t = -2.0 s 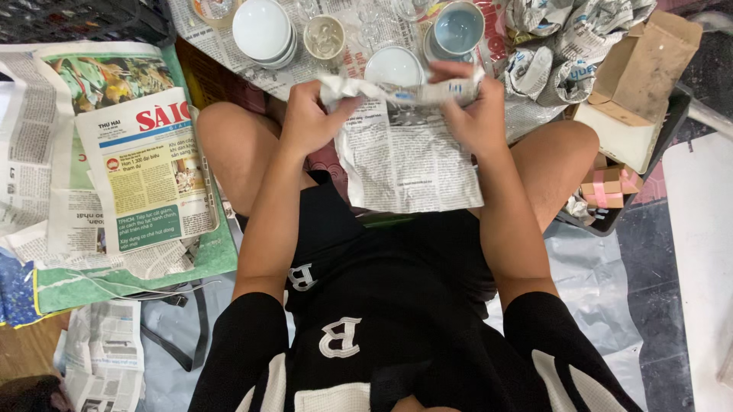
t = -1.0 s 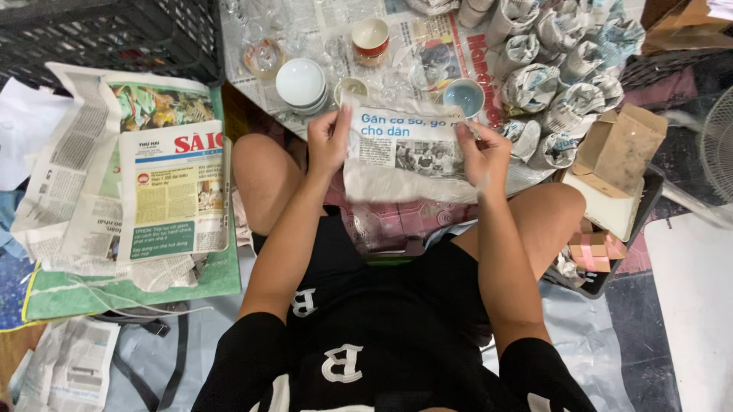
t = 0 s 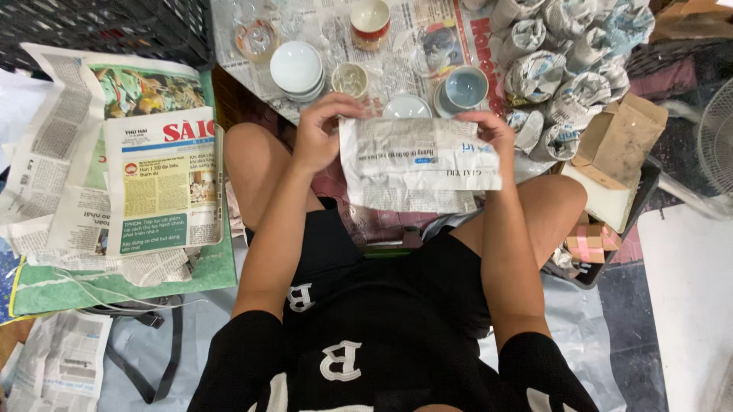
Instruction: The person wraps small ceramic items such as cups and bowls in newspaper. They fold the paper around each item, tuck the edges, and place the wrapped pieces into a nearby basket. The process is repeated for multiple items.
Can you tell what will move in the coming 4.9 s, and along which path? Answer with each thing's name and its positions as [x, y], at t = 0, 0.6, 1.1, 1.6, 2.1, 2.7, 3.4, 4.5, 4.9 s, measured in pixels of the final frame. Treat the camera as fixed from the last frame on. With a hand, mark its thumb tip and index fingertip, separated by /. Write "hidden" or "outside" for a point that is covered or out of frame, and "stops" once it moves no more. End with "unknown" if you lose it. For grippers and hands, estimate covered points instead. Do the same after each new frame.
newspaper sheet with blue 'Gần cơ sở' headline: [417, 164] [410, 150] [413, 142] [432, 145] [451, 140] [421, 168] [411, 149] [417, 136] [409, 142]
left hand: [360, 127]/[360, 116] [347, 132]/[359, 135] [371, 145]/[393, 116] [429, 127]/[420, 120] [395, 108]/[384, 108] [399, 142]/[398, 142] [395, 136]/[390, 132] [366, 127]/[385, 130] [387, 127]/[392, 117]
right hand: [465, 128]/[464, 114] [476, 131]/[459, 134] [461, 127]/[462, 123] [454, 119]/[454, 110] [505, 102]/[512, 100] [451, 125]/[458, 113] [453, 115]/[458, 106] [461, 107]/[440, 96] [430, 127]/[431, 119]

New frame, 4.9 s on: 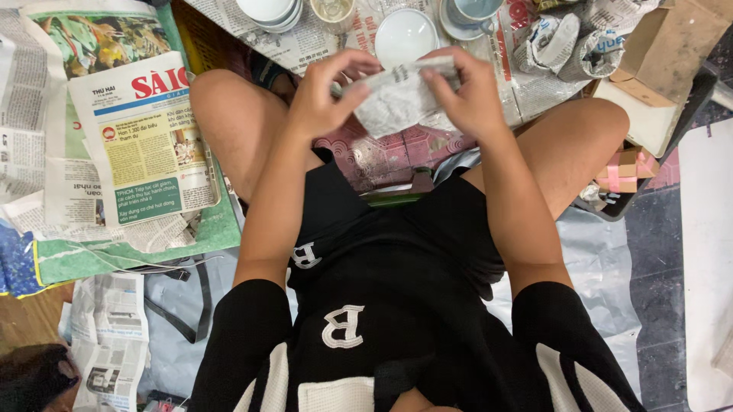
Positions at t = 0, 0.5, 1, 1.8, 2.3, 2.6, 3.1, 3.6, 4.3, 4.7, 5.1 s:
newspaper sheet with blue 'Gần cơ sở' headline: [400, 96] [413, 100] [414, 97] [400, 94] [406, 87] [408, 82] [397, 104] [408, 108] [401, 70] [400, 73] [393, 69]
left hand: [370, 82]/[377, 67] [378, 81]/[379, 78] [399, 104]/[397, 93] [371, 71]/[376, 79] [388, 69]/[386, 58] [375, 67]/[378, 62] [388, 82]/[387, 73] [391, 95]/[396, 80] [367, 67]/[385, 64] [369, 73]/[382, 54] [373, 55]/[378, 41]
right hand: [425, 74]/[426, 63] [441, 54]/[437, 49] [414, 75]/[449, 18] [437, 93]/[420, 94] [416, 83]/[433, 53] [433, 64]/[434, 59] [411, 79]/[410, 74] [415, 77]/[416, 60] [429, 68]/[412, 52] [415, 67]/[413, 45] [397, 64]/[393, 46]

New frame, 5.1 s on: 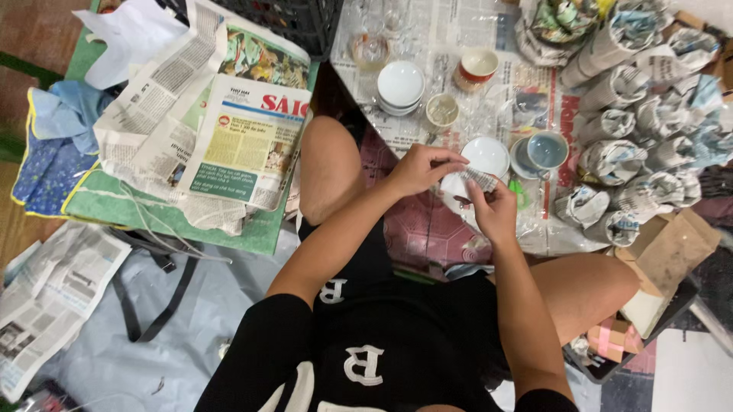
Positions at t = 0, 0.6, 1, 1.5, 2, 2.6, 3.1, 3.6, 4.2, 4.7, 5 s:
newspaper sheet with blue 'Gần cơ sở' headline: [467, 183] [466, 180] [467, 180] [463, 174] [359, 102] outside hidden hidden hidden hidden hidden
newspaper sheet with blue 'Bước chuyển' headline: [582, 205] [582, 205] [582, 205] [582, 205] [582, 205] [582, 205] [582, 205] [582, 205] [582, 205] [570, 215] [578, 217]
left hand: [460, 168]/[466, 161] [457, 169]/[458, 166] [456, 176]/[466, 168] [447, 184]/[467, 162] [343, 104]/[350, 87] outside outside outside [531, 153]/[565, 132] [506, 180]/[532, 159] [508, 183]/[531, 167]
right hand: [471, 182]/[471, 170] [469, 184]/[465, 181] [472, 182]/[466, 178] [471, 182]/[471, 169] [407, 179]/[419, 134] [315, 165]/[307, 122] [318, 152]/[318, 110] [400, 153]/[399, 134] [573, 182]/[579, 169] [544, 220]/[564, 217] [564, 219]/[586, 220]

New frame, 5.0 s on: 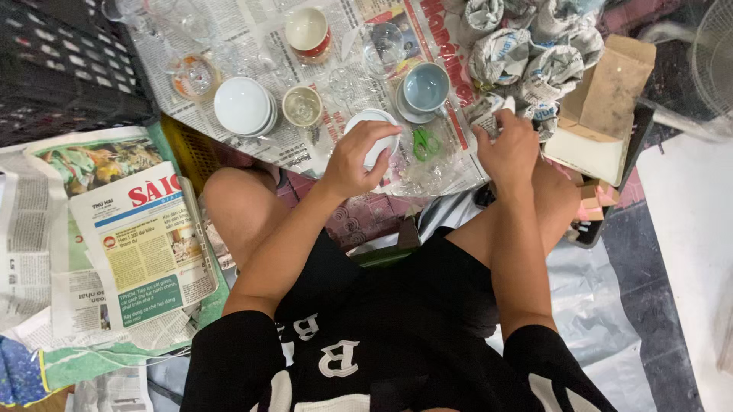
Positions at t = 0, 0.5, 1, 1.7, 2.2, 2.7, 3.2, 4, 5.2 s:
newspaper sheet with blue 'Bước chuyển' headline: [490, 114] [377, 135] [379, 163] [371, 154] [367, 166] [351, 178] [278, 127] [333, 134] [384, 174]
white teacup with orange outside: hidden hidden hidden hidden hidden hidden [415, 118] [426, 80] [418, 71]
left hand: [388, 149]/[397, 126] [356, 147]/[373, 122] [354, 152]/[382, 147] [344, 167]/[360, 132] [342, 148]/[353, 138] [324, 144]/[323, 139] [224, 109]/[226, 96] [289, 113]/[293, 105] [359, 145]/[361, 136]
right hand: [476, 129]/[497, 118] [357, 182]/[371, 155] [365, 205]/[387, 172] [385, 156]/[390, 147] [381, 162]/[389, 146] [388, 185]/[379, 178] [429, 123]/[428, 102] [442, 72]/[457, 57] [411, 143]/[402, 142]

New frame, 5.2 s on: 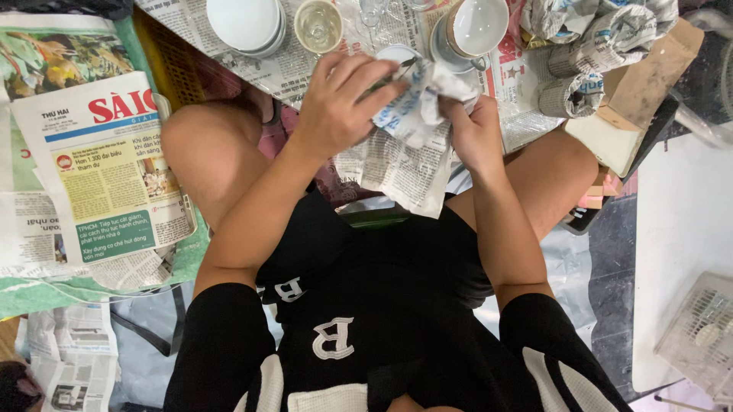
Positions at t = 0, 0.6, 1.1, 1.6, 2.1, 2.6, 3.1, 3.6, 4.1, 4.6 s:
newspaper sheet with blue 'Bước chuyển' headline: [407, 132] [392, 123] [395, 133] [401, 120] [461, 75] [446, 63] [397, 59] [392, 111] [393, 128] [387, 92]
left hand: [393, 95]/[400, 84] [351, 66]/[339, 78] [355, 57]/[336, 55] [347, 60]/[335, 59] [387, 108]/[387, 104] [358, 112]/[353, 99] [308, 24]/[306, 17] [317, 59]/[330, 38] [329, 79]/[340, 53] [297, 80]/[327, 86]
right hand: [445, 100]/[434, 97] [471, 75]/[477, 68] [480, 63]/[489, 57] [482, 49]/[485, 30] [524, 42]/[511, 56] [524, 40]/[509, 62] [488, 53]/[485, 41] [450, 84]/[453, 69] [448, 100]/[456, 70] [468, 70]/[456, 63]

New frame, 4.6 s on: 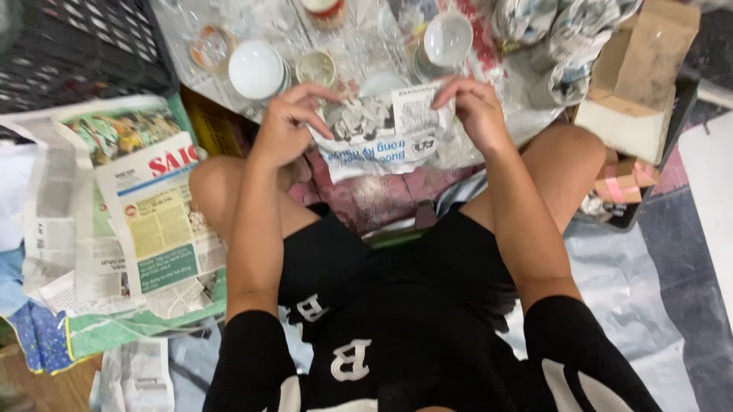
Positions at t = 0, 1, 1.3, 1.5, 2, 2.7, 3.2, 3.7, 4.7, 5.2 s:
newspaper sheet with blue 'Bước chuyển' headline: [384, 132] [397, 158] [416, 146] [403, 125] [381, 115] [368, 149] [345, 111] [344, 104] [379, 119] [378, 145]
left hand: [309, 132]/[331, 132] [382, 140]/[375, 131] [366, 137]/[362, 133] [346, 116]/[345, 113] [317, 109]/[316, 105] [340, 116]/[336, 112] [299, 82]/[294, 105] [302, 85]/[303, 96] [338, 117]/[352, 115] [367, 125]/[367, 118]
right hand: [454, 105]/[440, 101] [419, 125]/[425, 124] [465, 95]/[469, 102] [440, 109]/[453, 94] [434, 108]/[431, 99] [418, 101]/[418, 93] [380, 138]/[375, 132] [385, 143]/[383, 124] [411, 103]/[411, 80] [392, 128]/[395, 98]

